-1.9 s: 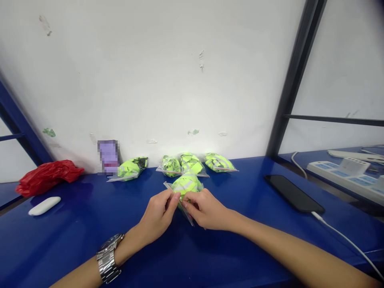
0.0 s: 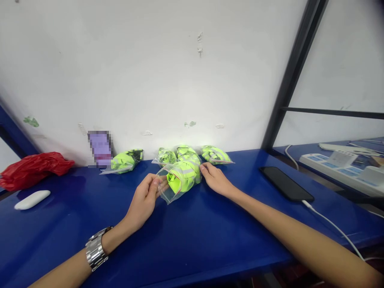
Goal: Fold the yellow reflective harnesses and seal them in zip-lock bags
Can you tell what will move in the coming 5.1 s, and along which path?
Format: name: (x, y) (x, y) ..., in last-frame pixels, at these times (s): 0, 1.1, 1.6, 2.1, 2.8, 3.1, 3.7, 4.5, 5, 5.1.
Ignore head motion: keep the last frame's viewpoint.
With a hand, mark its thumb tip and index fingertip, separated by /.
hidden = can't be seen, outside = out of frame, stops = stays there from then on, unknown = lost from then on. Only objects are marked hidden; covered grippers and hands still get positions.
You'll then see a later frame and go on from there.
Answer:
yellow reflective harness with black buckle: (182, 174) (184, 189) (179, 181) (180, 184) (183, 184) (183, 184) (182, 183) (197, 164) (209, 162) (199, 167)
clear zip-lock bag: (179, 178) (183, 192) (194, 173) (211, 154) (160, 160) (144, 149) stops
left hand: (162, 179)/(163, 184) (173, 208)/(173, 187) (164, 193)/(168, 184) (167, 190)/(165, 179) (151, 161)/(148, 161) (132, 146)/(129, 150) (177, 189)/(179, 169) (170, 180)/(170, 161) (187, 181)/(178, 154) (195, 180)/(189, 161)
right hand: (200, 166)/(199, 168) (201, 167)/(210, 182) (210, 150)/(214, 162) (236, 135)/(232, 149) (209, 154)/(206, 146) (201, 164)/(198, 165) (194, 200)/(191, 183) (220, 138)/(214, 148) (219, 133)/(211, 141) (214, 134)/(207, 145)

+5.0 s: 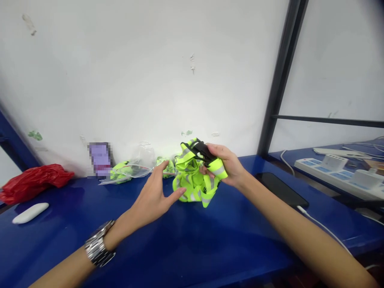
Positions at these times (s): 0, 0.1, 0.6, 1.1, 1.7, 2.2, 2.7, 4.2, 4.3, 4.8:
yellow reflective harness with black buckle: (197, 173) (190, 177) (204, 165) (191, 177) (184, 184) (181, 178) (182, 177) (178, 177) stops
left hand: (181, 190)/(173, 164) (189, 189)/(184, 171) (177, 203)/(170, 211) (169, 144)/(171, 144) (173, 159)/(173, 152) (167, 152)/(170, 152) (182, 204)/(184, 196) (170, 205)/(173, 187) stops
right hand: (206, 146)/(201, 153) (200, 147)/(196, 156) (233, 117)/(234, 131) (203, 170)/(207, 179) (183, 200)/(196, 204) (185, 194)/(183, 194) (183, 190)/(182, 191) (192, 199)/(182, 184) (190, 201)/(182, 185) (193, 198)/(185, 182)

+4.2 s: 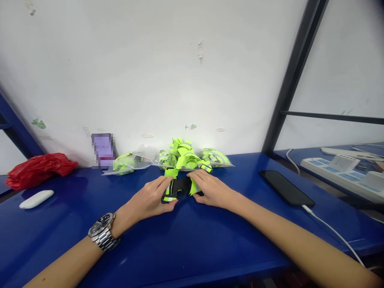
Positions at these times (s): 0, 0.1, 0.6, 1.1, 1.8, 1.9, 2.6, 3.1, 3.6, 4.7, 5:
left hand: (174, 197)/(177, 180) (174, 197)/(177, 179) (174, 197)/(176, 178) (172, 197)/(173, 178) (172, 195)/(174, 176) (173, 195)/(174, 177) (177, 200)/(180, 179) (190, 205)/(197, 202) (187, 188)/(188, 183) (178, 169)/(175, 168) (181, 175)/(180, 178)
right hand: (196, 193)/(186, 178) (193, 195)/(186, 178) (197, 192)/(190, 175) (201, 188)/(194, 172) (198, 190)/(194, 173) (198, 191)/(193, 173) (196, 195)/(186, 173) (192, 189)/(194, 169) (192, 190)/(196, 172) (191, 175)/(182, 172) (195, 174)/(195, 171)

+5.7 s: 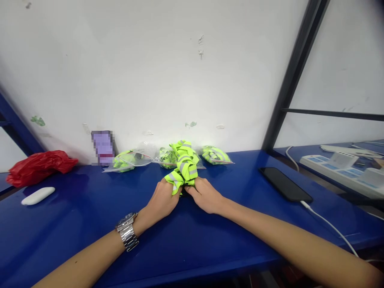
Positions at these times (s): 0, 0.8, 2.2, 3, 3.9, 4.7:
yellow reflective harness with black buckle: (183, 168) (182, 172) (188, 169) (187, 176) (187, 179) (184, 177)
left hand: (179, 184)/(181, 187) (189, 179)/(183, 181) (185, 188)/(186, 168) (187, 203)/(186, 184) (181, 203)/(187, 182) (183, 185)/(181, 191)
right hand: (190, 187)/(189, 191) (192, 193)/(188, 190) (190, 194)/(187, 198) (193, 200)/(183, 179) (188, 208)/(181, 180) (184, 188)/(198, 194)

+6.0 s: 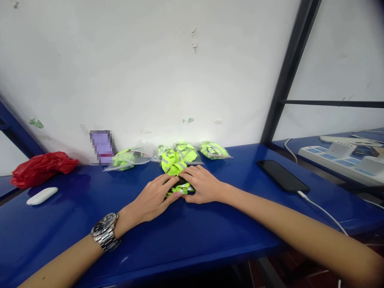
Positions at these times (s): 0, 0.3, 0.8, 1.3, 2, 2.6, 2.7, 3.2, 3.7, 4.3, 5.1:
yellow reflective harness with black buckle: (177, 173) (175, 173) (177, 179) (176, 189) (176, 186) (176, 184) (177, 183) (177, 185) (178, 180) (177, 178) (178, 172)
left hand: (177, 192)/(180, 180) (173, 193)/(177, 180) (168, 185)/(177, 178) (170, 183)/(174, 177) (175, 199)/(180, 178) (173, 194)/(178, 175) (173, 193)/(178, 176) (178, 181)/(177, 183) (174, 174)/(179, 167) (175, 187)/(178, 174) (183, 169)/(184, 167)
right hand: (184, 196)/(179, 179) (182, 194)/(177, 180) (181, 190)/(179, 176) (183, 184)/(183, 189) (182, 179)/(181, 172) (180, 196)/(174, 176) (180, 199)/(175, 175) (180, 181)/(186, 185) (180, 169)/(189, 177) (178, 181)/(176, 171) (182, 165)/(183, 168)

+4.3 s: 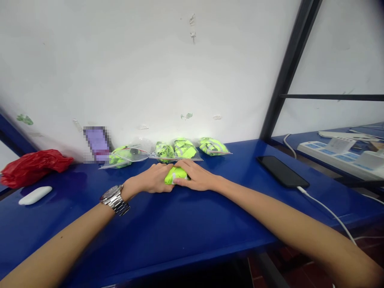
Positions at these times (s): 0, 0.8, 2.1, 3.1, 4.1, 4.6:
yellow reflective harness with black buckle: (175, 175) (176, 170) (185, 164) (184, 173) (182, 173) (182, 168)
clear zip-lock bag: (138, 149) (138, 149) (137, 148) (158, 174) (154, 177) (150, 173)
left hand: (173, 185)/(176, 171) (180, 166)/(182, 164) (122, 150)/(120, 149) (164, 196)/(169, 157) (179, 189)/(176, 160) (168, 170)/(165, 177)
right hand: (176, 179)/(174, 169) (179, 163)/(181, 165) (184, 162)/(184, 161) (185, 164)/(184, 168) (181, 169)/(181, 166) (179, 168)/(182, 162)

